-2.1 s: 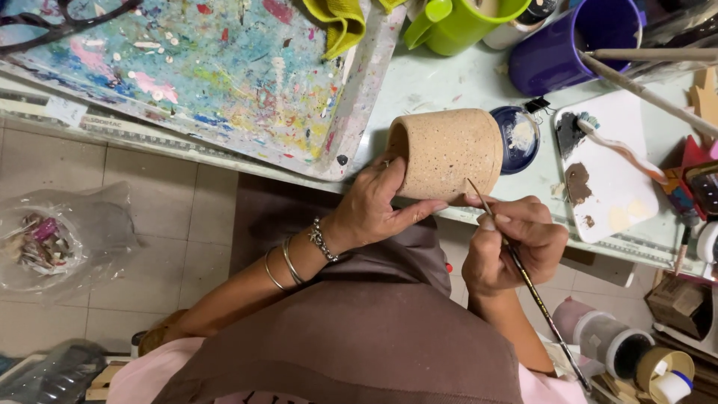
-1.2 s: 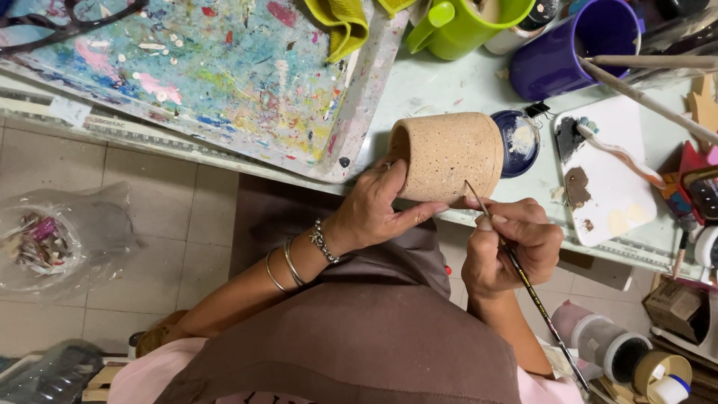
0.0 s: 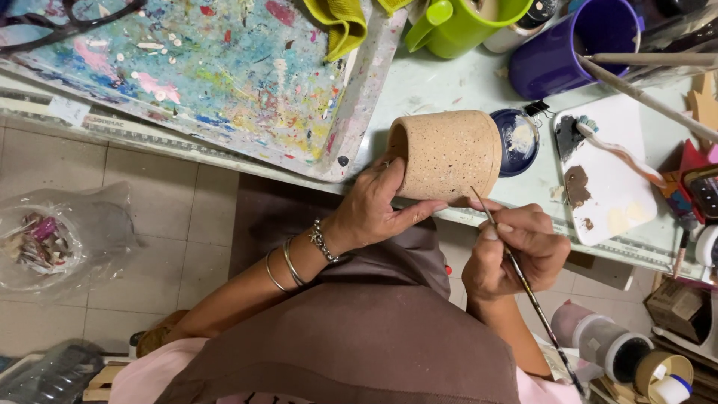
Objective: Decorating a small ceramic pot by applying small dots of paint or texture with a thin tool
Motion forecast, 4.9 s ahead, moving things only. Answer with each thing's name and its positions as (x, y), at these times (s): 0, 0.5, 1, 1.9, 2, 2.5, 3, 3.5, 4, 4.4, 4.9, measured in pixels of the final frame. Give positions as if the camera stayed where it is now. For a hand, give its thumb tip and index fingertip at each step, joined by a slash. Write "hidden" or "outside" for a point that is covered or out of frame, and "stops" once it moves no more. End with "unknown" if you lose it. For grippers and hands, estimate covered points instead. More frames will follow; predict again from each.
thin black-handled paintbrush: (527, 288) (514, 285) (515, 288) (504, 284) (504, 284) (493, 282) (494, 285) (486, 282) (490, 282) stops
left hand: (440, 202)/(414, 178) (440, 201)/(409, 180) (440, 205)/(408, 184) (434, 205)/(409, 184) (435, 206)/(406, 185) (428, 205)/(413, 179) stops
right hand: (488, 222)/(500, 234) (472, 216)/(484, 230) (472, 224)/(485, 233) (459, 215)/(471, 231) (461, 219)/(475, 231) (451, 216)/(464, 230) (448, 220)/(464, 232) (440, 219)/(454, 230) (444, 217)/(457, 230) (445, 216)/(458, 229) (442, 222)/(461, 229)

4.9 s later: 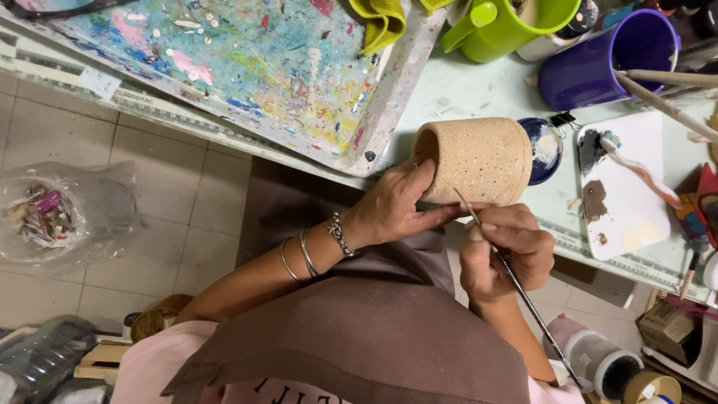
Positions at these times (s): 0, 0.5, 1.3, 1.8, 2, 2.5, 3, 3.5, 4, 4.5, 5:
small speckled beige ceramic pot: (473, 162) (473, 161) (472, 160) (478, 164) (470, 159) (460, 162) (433, 162) (444, 163) (448, 163) (457, 159) (455, 160)
thin black-handled paintbrush: (518, 288) (515, 288) (513, 288) (563, 293) (588, 286) (644, 304) (663, 278) outside outside outside (696, 58)
left hand: (454, 210)/(441, 177) (452, 210)/(437, 181) (452, 210)/(440, 177) (469, 209)/(442, 182) (456, 206)/(437, 175) (454, 206)/(436, 172) (434, 212)/(413, 173) (447, 216)/(435, 191) (447, 216)/(435, 173) (452, 214)/(438, 163) (451, 215)/(432, 164)
right hand: (469, 224)/(487, 233) (474, 220)/(485, 233) (467, 219)/(482, 234) (533, 239)/(549, 247) (561, 239)/(569, 246) (632, 268)/(632, 268) (651, 248)/(675, 258) outside (700, 78)/outside outside (690, 44)/(695, 44)

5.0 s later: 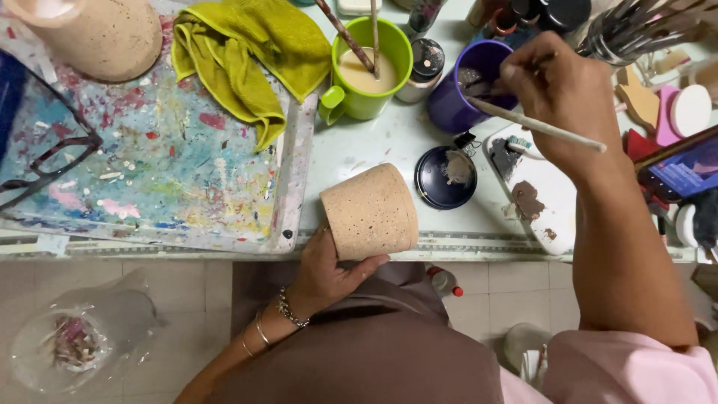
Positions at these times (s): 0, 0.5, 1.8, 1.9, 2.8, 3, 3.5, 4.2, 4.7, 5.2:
thin black-handled paintbrush: (518, 79) (589, 58) (623, 197) (618, 195) (670, 87) (575, 83) (509, 85) stops
right hand: (507, 69)/(512, 68) (570, 51)/(577, 58) (625, 203)/(625, 197) (628, 207)/(625, 206) (699, 127)/(697, 114) (617, 109)/(625, 102) (540, 113)/(550, 98) (691, 56)/outside (684, 47)/outside outside

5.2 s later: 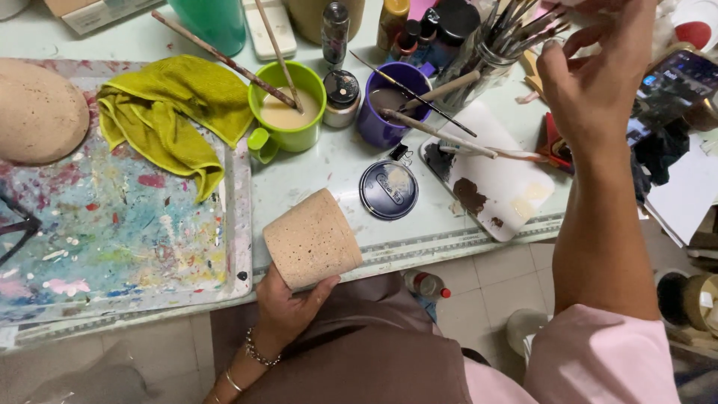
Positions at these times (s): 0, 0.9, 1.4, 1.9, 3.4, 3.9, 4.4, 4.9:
thin pink and white paintbrush: hidden hidden hidden (499, 117) (524, 243) stops

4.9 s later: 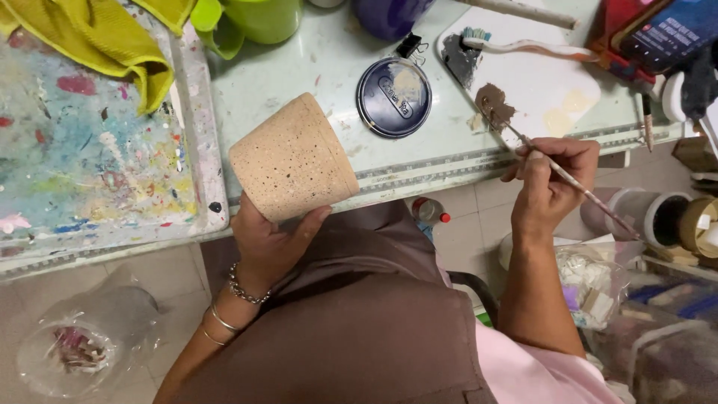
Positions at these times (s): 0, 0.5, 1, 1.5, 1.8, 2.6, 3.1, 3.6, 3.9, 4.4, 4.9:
small speckled beige ceramic pot: (293, 158) (294, 156) (296, 154) (302, 155) (299, 160) (279, 170) (287, 162) (285, 165) (290, 160) (292, 160) (282, 166)
thin pink and white paintbrush: (560, 171) (565, 167) (568, 167) (487, 245) (386, 279) (370, 278) (370, 273) (365, 280) (364, 281) (362, 283) (368, 282)
left hand: (322, 211)/(275, 180) (324, 209)/(276, 174) (327, 210)/(275, 174) (328, 214)/(268, 162) (325, 215)/(267, 169) (299, 223)/(266, 208) (307, 222)/(277, 204) (306, 224)/(274, 210) (309, 218)/(279, 204) (311, 217)/(281, 206) (302, 219)/(271, 210)
right hand: (542, 153)/(545, 149) (547, 145)/(551, 145) (550, 142)/(555, 140) (453, 211)/(478, 209) (332, 250)/(362, 243) (313, 244)/(335, 241) (313, 238)/(337, 235) (312, 246)/(333, 239) (308, 247)/(330, 245) (306, 244)/(326, 248) (315, 249)/(337, 243)

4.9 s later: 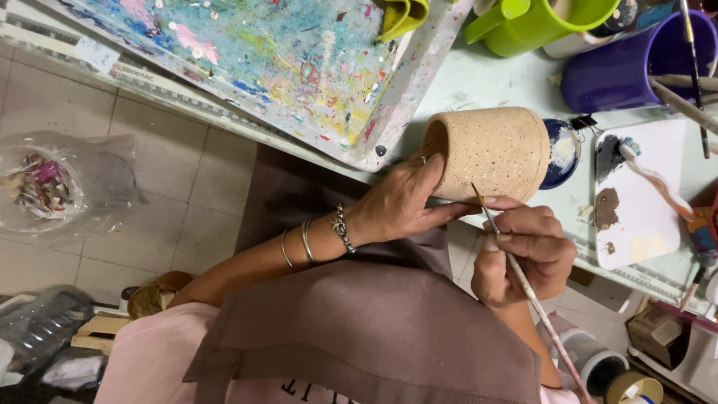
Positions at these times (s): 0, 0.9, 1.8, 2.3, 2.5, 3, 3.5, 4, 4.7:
thin pink and white paintbrush: (528, 292) (535, 295) (540, 292) (549, 297) (553, 296) (553, 296) (549, 300) (560, 302) (573, 294)
left hand: (466, 207)/(445, 184) (468, 208)/(445, 181) (472, 206)/(447, 177) (480, 209)/(448, 177) (480, 206)/(452, 178) (480, 205)/(453, 176) (461, 206)/(446, 174) (476, 207)/(440, 185) (470, 205)/(453, 165)
right hand: (489, 239)/(505, 245) (496, 242)/(512, 248) (501, 233)/(517, 245) (515, 235)/(531, 248) (519, 231)/(533, 245) (516, 229)/(531, 245) (514, 239)/(528, 253) (536, 251)/(535, 254) (551, 233)/(553, 242)

